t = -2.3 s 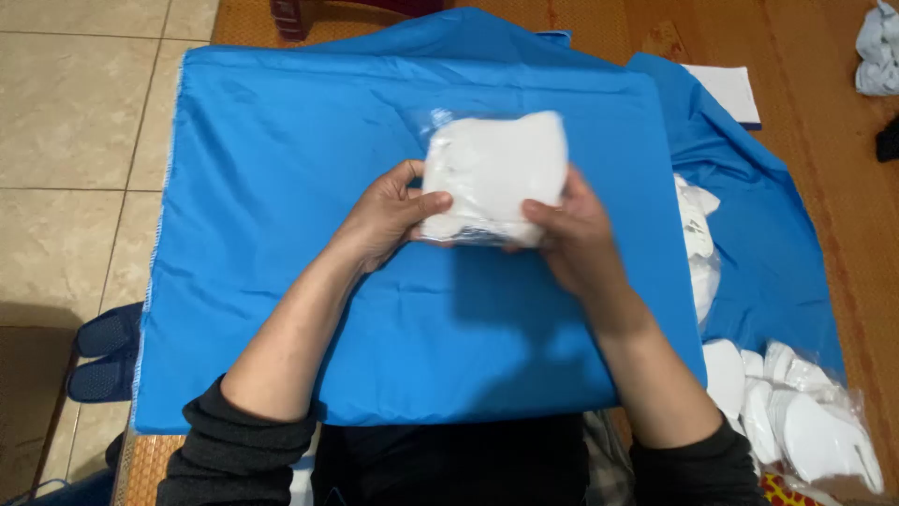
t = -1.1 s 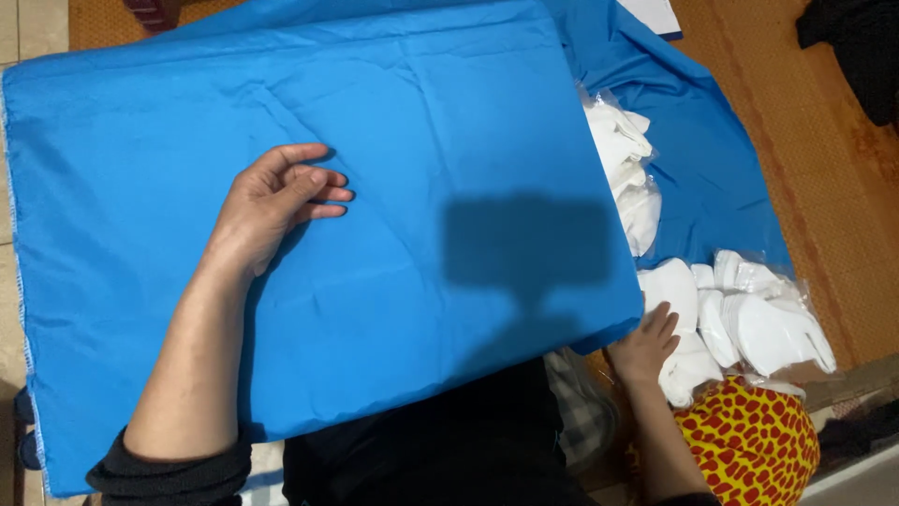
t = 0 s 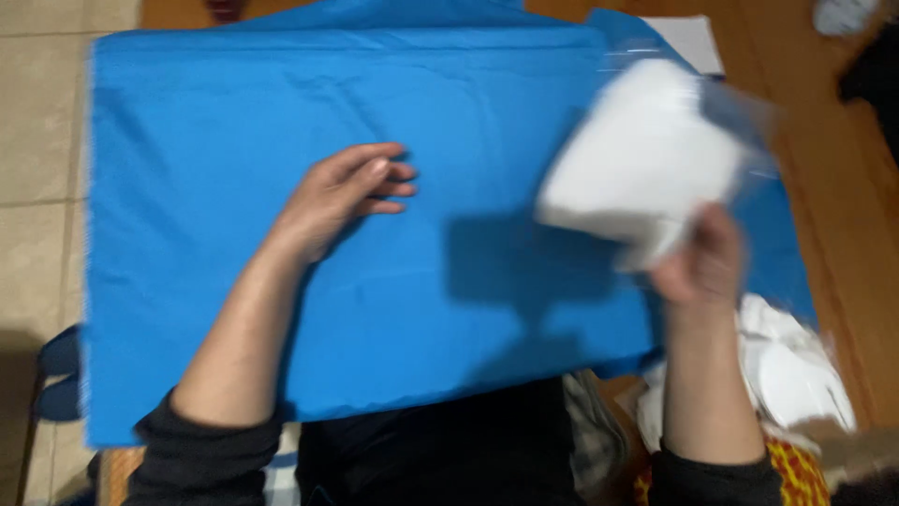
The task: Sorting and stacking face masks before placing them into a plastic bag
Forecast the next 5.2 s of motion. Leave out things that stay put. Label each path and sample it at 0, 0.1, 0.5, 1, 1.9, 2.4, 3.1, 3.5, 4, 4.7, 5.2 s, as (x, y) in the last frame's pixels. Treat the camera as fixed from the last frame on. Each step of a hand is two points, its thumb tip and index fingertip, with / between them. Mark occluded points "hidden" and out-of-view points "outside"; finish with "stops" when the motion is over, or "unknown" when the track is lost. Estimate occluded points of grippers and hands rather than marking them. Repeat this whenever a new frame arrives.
clear plastic bag: (660, 157) (550, 161) (374, 92) (309, 95) (238, 168) (205, 158) stops
bundle of white masks: (643, 162) (541, 157) (357, 89) (353, 192) (537, 140) stops
left hand: (384, 165)/(405, 152) (389, 151)/(421, 137) (394, 142)/(365, 65) (284, 112)/(280, 90) (343, 174)/(301, 104) (315, 169)/(301, 105) (375, 176)/(380, 146) stops
right hand: (699, 207)/(694, 162) (608, 182)/(589, 166) (404, 185)/(416, 121) (412, 198)/(435, 104) (570, 121)/(600, 89) (576, 122)/(587, 97) (576, 125)/(585, 95) (579, 125)/(592, 84) (577, 128)/(589, 84) (554, 140)/(587, 98) (551, 141)/(587, 104)

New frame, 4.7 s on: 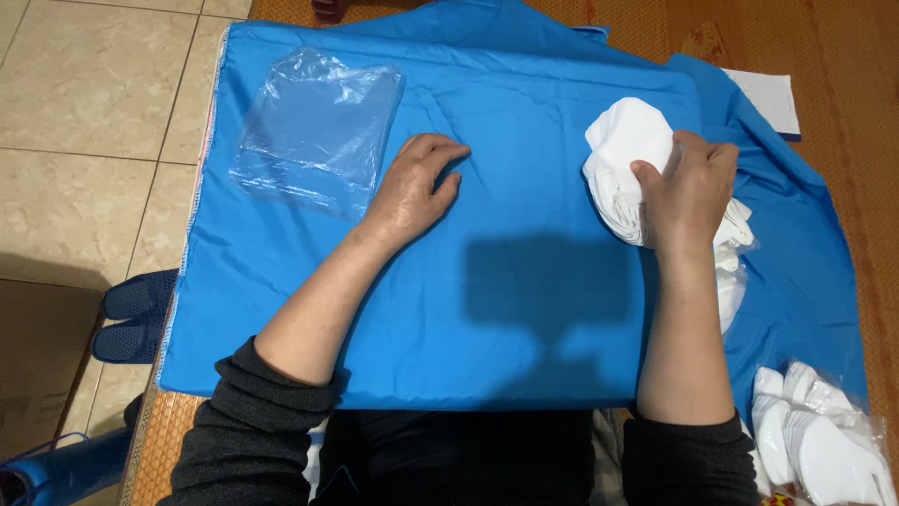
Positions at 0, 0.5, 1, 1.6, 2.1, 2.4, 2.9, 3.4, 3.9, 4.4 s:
white face mask: hidden hidden (593, 170) (513, 166) (510, 175) (515, 176) (515, 176) (515, 176) (515, 176) hidden
white face mask: hidden hidden hidden hidden hidden hidden hidden hidden (639, 157) (549, 164)
left hand: (457, 175)/(467, 147) (454, 174)/(469, 150) (493, 186)/(487, 127) (442, 164)/(455, 141) (434, 178)/(447, 153) (459, 175)/(449, 148) (458, 166)/(449, 146) (456, 166)/(448, 144) (453, 157)/(445, 137) (508, 207)/(495, 117)
right hand: (637, 168)/(682, 132) (636, 169)/(682, 138) (645, 158)/(665, 145) (551, 169)/(549, 150) (557, 179)/(555, 157) (654, 164)/(686, 127) (643, 172)/(689, 143) (645, 172)/(678, 124) (668, 156)/(680, 148) (586, 178)/(589, 152)

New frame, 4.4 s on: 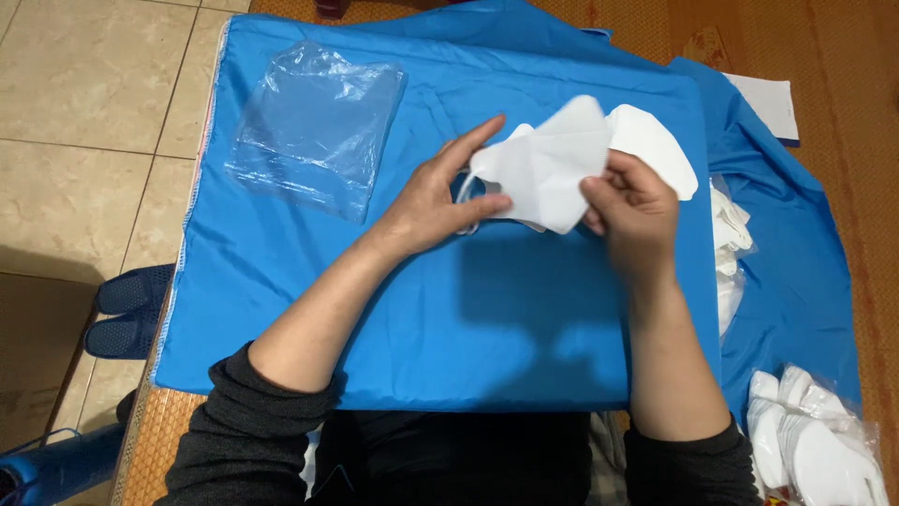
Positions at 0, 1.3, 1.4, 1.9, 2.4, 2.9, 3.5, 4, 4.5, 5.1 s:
white face mask: (551, 166) (518, 177) (518, 177) (518, 177) (518, 177) (518, 177) hidden hidden hidden hidden
white face mask: hidden hidden hidden hidden hidden (651, 146) (526, 157) (514, 172) stops
left hand: (509, 208)/(497, 118) (454, 179)/(450, 153) (456, 176)/(450, 152) (458, 173)/(453, 152) (456, 172)/(453, 152) (464, 163)/(460, 138) (476, 174)/(472, 123) (448, 178)/(459, 147) (455, 189)/(454, 155) (465, 180)/(457, 154)
right hand: (587, 180)/(591, 154) (645, 154)/(653, 131) (651, 163)/(680, 128) (641, 175)/(686, 137) (643, 174)/(682, 142) (693, 149)/(701, 144) (560, 182)/(578, 136) (551, 188)/(547, 164) (571, 176)/(567, 158) (661, 175)/(688, 148)

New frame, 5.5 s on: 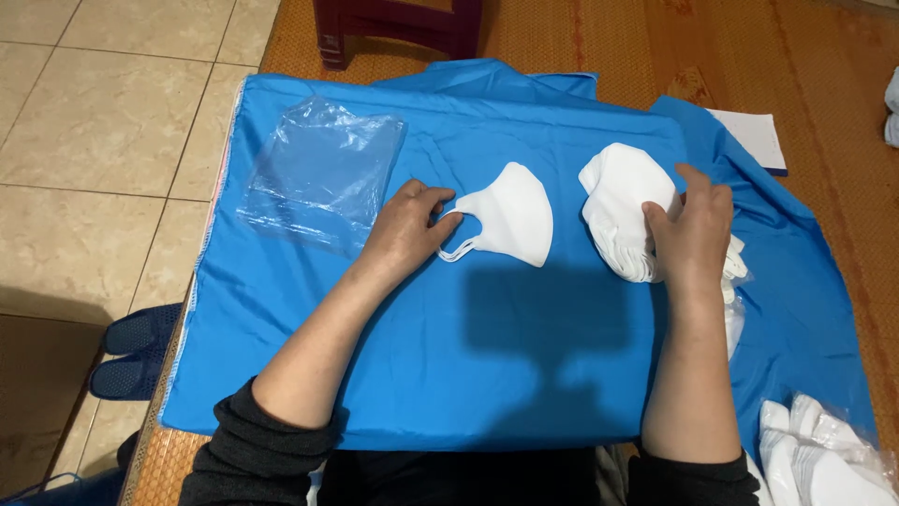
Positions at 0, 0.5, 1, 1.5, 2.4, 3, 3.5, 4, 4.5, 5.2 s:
white face mask: hidden (631, 198) (575, 206) (513, 205) (511, 212) stops
left hand: (458, 216)/(452, 193) (459, 215)/(453, 191) (510, 260)/(496, 166) (458, 205)/(461, 174) (458, 226)/(453, 192) (465, 219)/(454, 189) (462, 219)/(456, 192) (462, 218)/(455, 188) (462, 218)/(453, 186) (514, 259)/(494, 159)
right hand: (648, 208)/(682, 165) (668, 202)/(670, 193) (609, 216)/(624, 206) (552, 215)/(554, 190) (597, 197)/(593, 183) (650, 205)/(672, 179) (649, 207)/(682, 170) (651, 206)/(669, 169) (653, 208)/(672, 174) (618, 207)/(643, 196)

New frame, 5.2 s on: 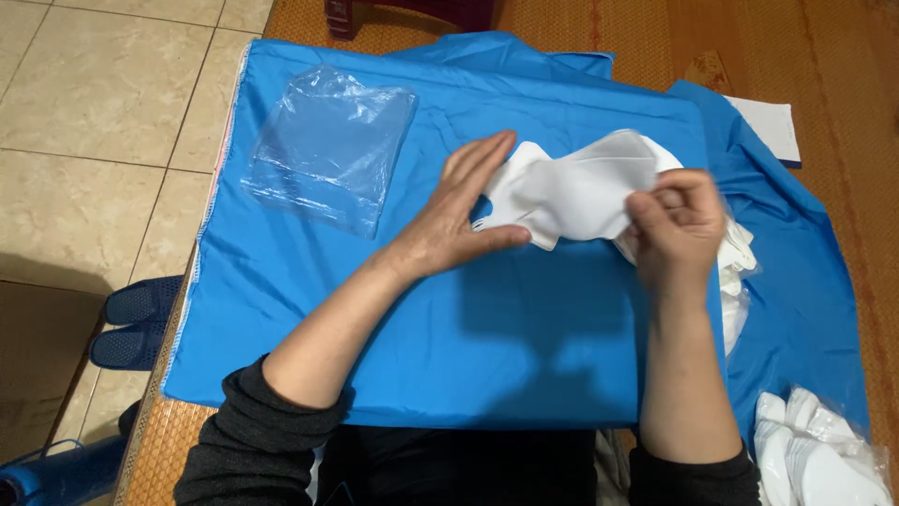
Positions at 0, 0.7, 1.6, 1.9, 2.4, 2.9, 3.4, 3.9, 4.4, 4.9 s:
white face mask: (594, 187) (524, 191) (524, 195) (524, 195) (524, 195) (524, 195) (524, 195) (524, 195) hidden hidden
white face mask: hidden hidden hidden hidden hidden hidden (644, 180) (635, 175) (540, 176) (523, 192)
left hand: (527, 243)/(510, 138) (461, 208)/(467, 172) (473, 200)/(461, 172) (475, 196)/(461, 169) (473, 195)/(460, 168) (473, 195)/(459, 166) (472, 195)/(459, 166) (499, 196)/(492, 134) (469, 180)/(475, 143) (453, 205)/(460, 179)
right hand: (636, 193)/(661, 183) (563, 204)/(557, 181) (665, 186)/(686, 155) (658, 194)/(701, 163) (657, 196)/(692, 167) (661, 198)/(683, 160) (685, 182)/(686, 171) (675, 182)/(687, 181) (581, 193)/(589, 161) (561, 206)/(548, 192)

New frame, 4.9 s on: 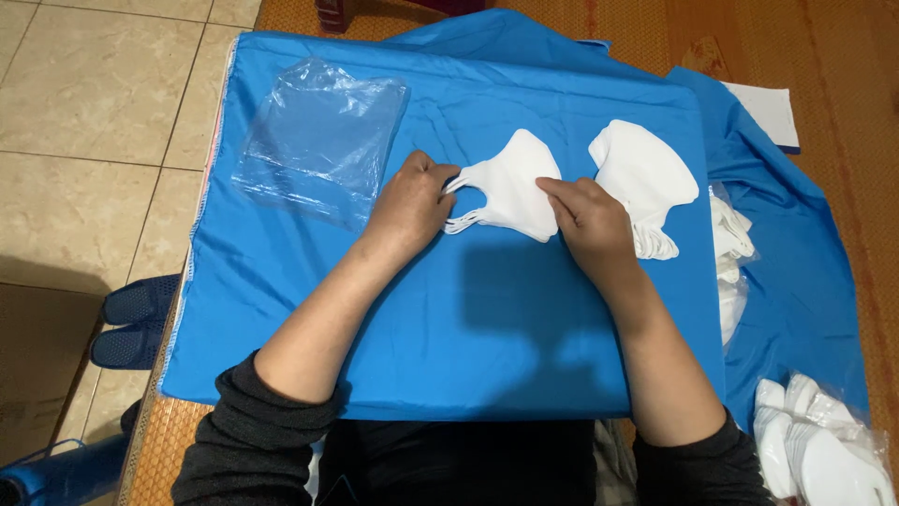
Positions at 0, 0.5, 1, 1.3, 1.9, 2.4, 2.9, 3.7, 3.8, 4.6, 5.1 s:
white face mask: hidden hidden hidden hidden (637, 171) (646, 156) (574, 165) (518, 183) stops
left hand: (447, 198)/(454, 171) (450, 195)/(454, 169) (467, 188)/(457, 165) (466, 186)/(457, 164) (465, 186)/(456, 162) (463, 185)/(450, 162) (520, 226)/(506, 132) (451, 199)/(454, 169) (447, 194)/(455, 171) (461, 191)/(454, 167) (463, 187)/(457, 165)
right hand: (556, 196)/(542, 183) (556, 196)/(544, 182) (661, 180)/(692, 141) (656, 184)/(680, 156) (656, 184)/(667, 176) (670, 175)/(677, 139) (612, 185)/(627, 151) (551, 201)/(546, 177) (552, 200)/(545, 177) (663, 170)/(679, 141) (661, 185)/(687, 161)

